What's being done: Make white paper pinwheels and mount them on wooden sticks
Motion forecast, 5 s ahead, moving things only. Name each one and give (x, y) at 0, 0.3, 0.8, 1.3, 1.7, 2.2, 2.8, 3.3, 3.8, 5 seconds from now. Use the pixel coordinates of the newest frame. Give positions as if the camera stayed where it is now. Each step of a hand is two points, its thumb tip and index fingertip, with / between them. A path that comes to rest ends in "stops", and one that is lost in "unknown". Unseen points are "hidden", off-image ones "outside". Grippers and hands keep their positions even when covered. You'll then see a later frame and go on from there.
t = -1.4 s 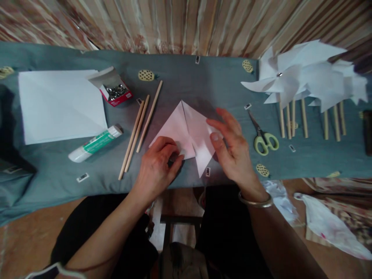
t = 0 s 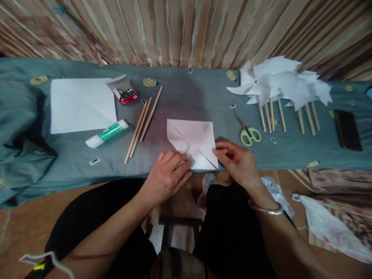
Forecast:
right hand: (213, 151)/(214, 147) (216, 154)/(212, 152) (206, 161)/(200, 156) (199, 154)/(198, 156) (199, 153)/(197, 156) (199, 151)/(197, 155) (199, 151)/(196, 154) (199, 152)/(195, 150) (199, 154)/(190, 149) (195, 152)/(187, 148)

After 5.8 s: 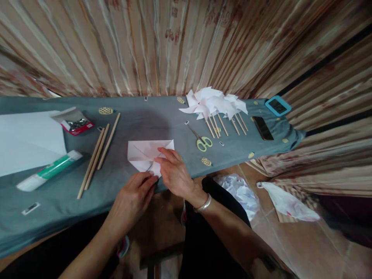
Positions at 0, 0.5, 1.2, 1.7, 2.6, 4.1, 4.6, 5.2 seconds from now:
white paper pinwheel: (150, 157) (154, 159) (153, 162) (152, 163) (148, 163) (144, 162) stops
left hand: (153, 184)/(159, 178) (153, 185)/(158, 178) (131, 171)/(139, 167) (160, 188)/(162, 179) (146, 190)/(151, 183) (147, 189)/(152, 178) stops
right hand: (162, 166)/(154, 161) (170, 146)/(166, 135) (173, 157)/(172, 154) (177, 164)/(167, 161) (163, 177)/(159, 178) (153, 170)/(151, 170) stops

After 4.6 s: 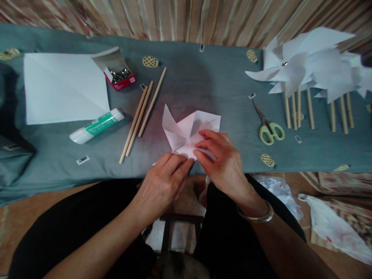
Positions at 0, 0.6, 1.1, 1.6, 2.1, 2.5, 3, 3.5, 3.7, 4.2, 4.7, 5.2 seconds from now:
white paper pinwheel: (188, 137) (188, 137) (188, 137) (188, 137) (188, 136) (188, 136) (188, 136) (191, 138) (191, 137) (180, 143) (187, 147) (209, 147)
left hand: (189, 172)/(196, 160) (188, 172)/(195, 159) (189, 172)/(195, 160) (189, 171)/(195, 159) (189, 171)/(195, 159) (188, 171)/(193, 161) (187, 167)/(193, 160) (184, 168)/(192, 160) (179, 164)/(188, 157) (147, 153)/(168, 140) (163, 161)/(179, 151) (212, 187)/(220, 176)
right hand: (198, 149)/(193, 150) (197, 149)/(192, 149) (197, 150)/(192, 149) (198, 150)/(190, 146) (196, 151)/(189, 144) (195, 152)/(187, 144) (196, 152)/(186, 145) (229, 130)/(225, 119) (225, 128)/(223, 115) (220, 138)/(215, 133) (212, 143)/(211, 133) (236, 152)/(236, 142)

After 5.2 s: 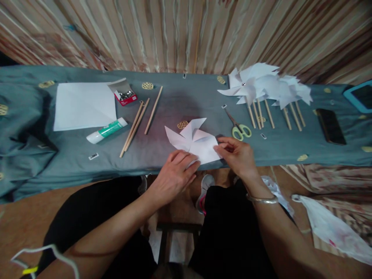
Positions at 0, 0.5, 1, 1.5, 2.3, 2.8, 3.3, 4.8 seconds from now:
white paper pinwheel: (193, 143) (189, 143) (189, 142) (187, 141) (185, 141) stops
left hand: (196, 172)/(201, 163) (191, 164)/(194, 159) (190, 164)/(192, 160) (188, 165)/(192, 157) (186, 168)/(193, 160) (187, 166)/(194, 157) (188, 168)/(194, 159) (188, 164)/(193, 158)
right hand: (214, 147)/(215, 141) (210, 151)/(210, 147) (216, 154)/(205, 152) (204, 158)/(199, 157) (195, 151)/(192, 147) (195, 151)/(192, 149) (197, 150)/(194, 146) (193, 151)/(190, 153)

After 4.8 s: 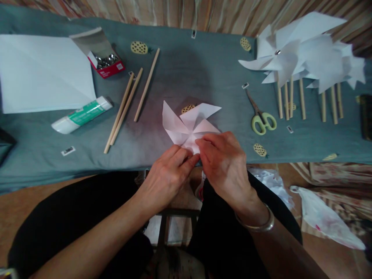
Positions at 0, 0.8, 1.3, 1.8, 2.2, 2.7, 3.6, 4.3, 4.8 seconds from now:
left hand: (195, 166)/(200, 158) (195, 165)/(199, 160) (196, 165)/(198, 159) (195, 164)/(199, 160) (194, 164)/(197, 163) (193, 164)/(198, 158) (195, 165)/(197, 161) (186, 145)/(189, 140) (188, 140)/(187, 143)
right hand: (202, 148)/(196, 149) (202, 149)/(194, 150) (202, 148)/(194, 149) (199, 147)/(193, 147) (197, 149)/(193, 149) (208, 142)/(197, 131) (196, 146)/(189, 134) (200, 145)/(188, 133) (199, 144)/(188, 134)

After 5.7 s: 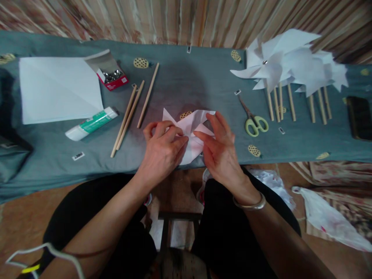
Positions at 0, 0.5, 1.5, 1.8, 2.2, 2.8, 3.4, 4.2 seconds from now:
right hand: (206, 143)/(193, 136) (200, 145)/(190, 140) (200, 148)/(188, 143) (196, 148)/(185, 142) (204, 146)/(189, 139) (198, 147)/(184, 137) (195, 147)/(181, 136) (201, 147)/(188, 138)

